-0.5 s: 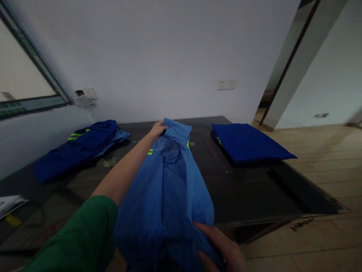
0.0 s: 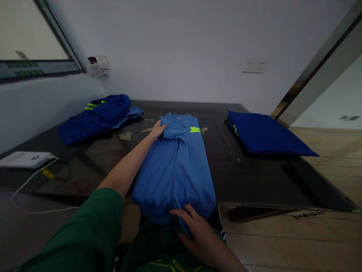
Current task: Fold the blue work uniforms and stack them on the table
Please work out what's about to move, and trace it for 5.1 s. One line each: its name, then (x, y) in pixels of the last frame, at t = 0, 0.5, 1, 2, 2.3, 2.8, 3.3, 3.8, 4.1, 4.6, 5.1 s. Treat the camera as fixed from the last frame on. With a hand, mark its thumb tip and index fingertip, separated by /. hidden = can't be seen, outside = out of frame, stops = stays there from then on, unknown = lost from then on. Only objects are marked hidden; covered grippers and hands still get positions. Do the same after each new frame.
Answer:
left hand: (167, 126)/(165, 120) (164, 132)/(165, 127) (175, 143)/(179, 135) (174, 144)/(175, 144) (172, 139)/(176, 139) (174, 145)/(176, 145) (175, 146)/(176, 145) (175, 148)/(176, 145) (177, 148)/(177, 149) (178, 222)/(171, 219) (175, 219)/(171, 216)
right hand: (185, 239)/(170, 213) (186, 247)/(174, 225) (189, 151)/(186, 150) (180, 139)/(181, 140) (180, 137)/(182, 139) (179, 138)/(179, 142) (178, 140)/(177, 139) (179, 138)/(178, 137) (179, 139)/(177, 138) (179, 142)/(179, 140) (180, 139)/(181, 138)

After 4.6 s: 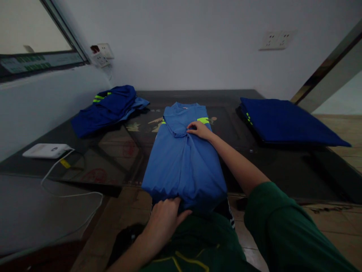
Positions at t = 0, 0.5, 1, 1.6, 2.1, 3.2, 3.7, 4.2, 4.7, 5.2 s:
left hand: (188, 210)/(181, 207) (185, 207)/(181, 204) (194, 208)/(187, 200) (202, 213)/(196, 203) (195, 207)/(193, 212) (194, 146)/(198, 146) unknown
right hand: (187, 132)/(187, 129) (188, 128)/(189, 127) (189, 126)/(190, 125) (189, 126)/(189, 125) (188, 129)/(188, 127) (200, 152)/(208, 158) (198, 147)/(200, 154) (195, 149)/(200, 155) (202, 135)/(196, 136) (190, 128)/(189, 128)

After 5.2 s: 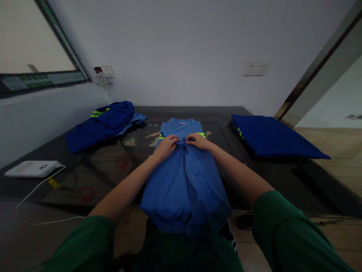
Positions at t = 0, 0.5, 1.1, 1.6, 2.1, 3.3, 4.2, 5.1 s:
light blue work shirt: (184, 171) (185, 171) (185, 170) (185, 171) (185, 174) (183, 174) (183, 158) (183, 158)
left hand: (174, 144)/(181, 143) (181, 152)/(183, 146) (182, 152)/(182, 141) (206, 182)/(203, 177) (203, 236)/(206, 224) (187, 226)/(187, 240) (188, 141)/(193, 137) (188, 142)/(189, 135)
right hand: (186, 143)/(185, 143) (183, 144)/(183, 144) (182, 142)/(180, 142) (184, 140)/(181, 141) (183, 143)/(181, 144) (183, 143)/(181, 144) (197, 119)/(194, 119) (190, 120)/(192, 117)

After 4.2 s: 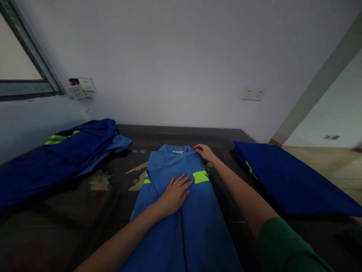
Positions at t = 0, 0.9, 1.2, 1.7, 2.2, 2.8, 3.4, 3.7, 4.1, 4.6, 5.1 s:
light blue work shirt: (180, 215) (179, 219) (179, 221) (179, 223) (180, 233) (182, 253) (182, 258) (183, 261) (183, 262) (182, 258) outside
left hand: (188, 192)/(194, 182) (188, 192)/(188, 177) (188, 191)/(188, 176) (187, 190)/(189, 177) (186, 195)/(188, 180) (175, 216)/(178, 211) (170, 220)/(173, 215) (174, 228)/(178, 213) (172, 226)/(178, 213) (173, 227)/(179, 216) unknown
right hand: (196, 150)/(193, 148) (189, 152)/(190, 147) (184, 165)/(189, 155) (187, 158)/(191, 152) (188, 161)/(187, 153) (176, 193)/(181, 190) (173, 189)/(179, 186) (176, 191)/(178, 185) (179, 190)/(176, 184) (180, 191)/(177, 187) unknown

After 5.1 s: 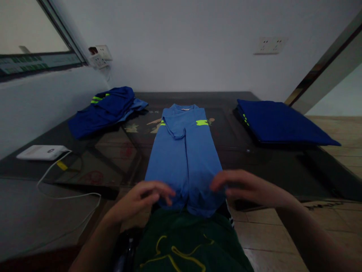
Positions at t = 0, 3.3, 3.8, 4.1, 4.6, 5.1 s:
light blue work shirt: (184, 154) (191, 146) (188, 151) stops
left hand: (162, 191)/(172, 193) (165, 109)/(169, 111) (163, 123)/(163, 122) unknown
right hand: (222, 191)/(212, 191) (214, 107)/(209, 106) (206, 124)/(207, 115) (207, 123)/(210, 114) (211, 140)/(208, 134) (213, 144)/(209, 136)

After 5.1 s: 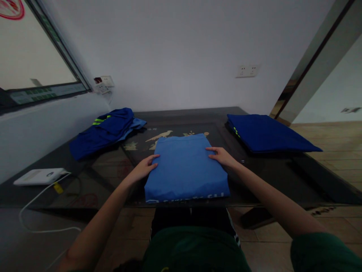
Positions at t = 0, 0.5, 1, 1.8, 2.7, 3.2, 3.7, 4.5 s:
left hand: (159, 165)/(160, 156) (176, 145)/(177, 140) (173, 144)/(170, 139) (160, 139)/(161, 138) (174, 145)/(175, 139) (169, 145)/(166, 141) (173, 148)/(176, 141) unknown
right hand: (208, 157)/(204, 150) (190, 142)/(189, 136) (193, 142)/(200, 137) (204, 136)/(203, 134) (193, 143)/(194, 137) (199, 143)/(201, 137) (197, 144)/(195, 138) (196, 144)/(194, 138)

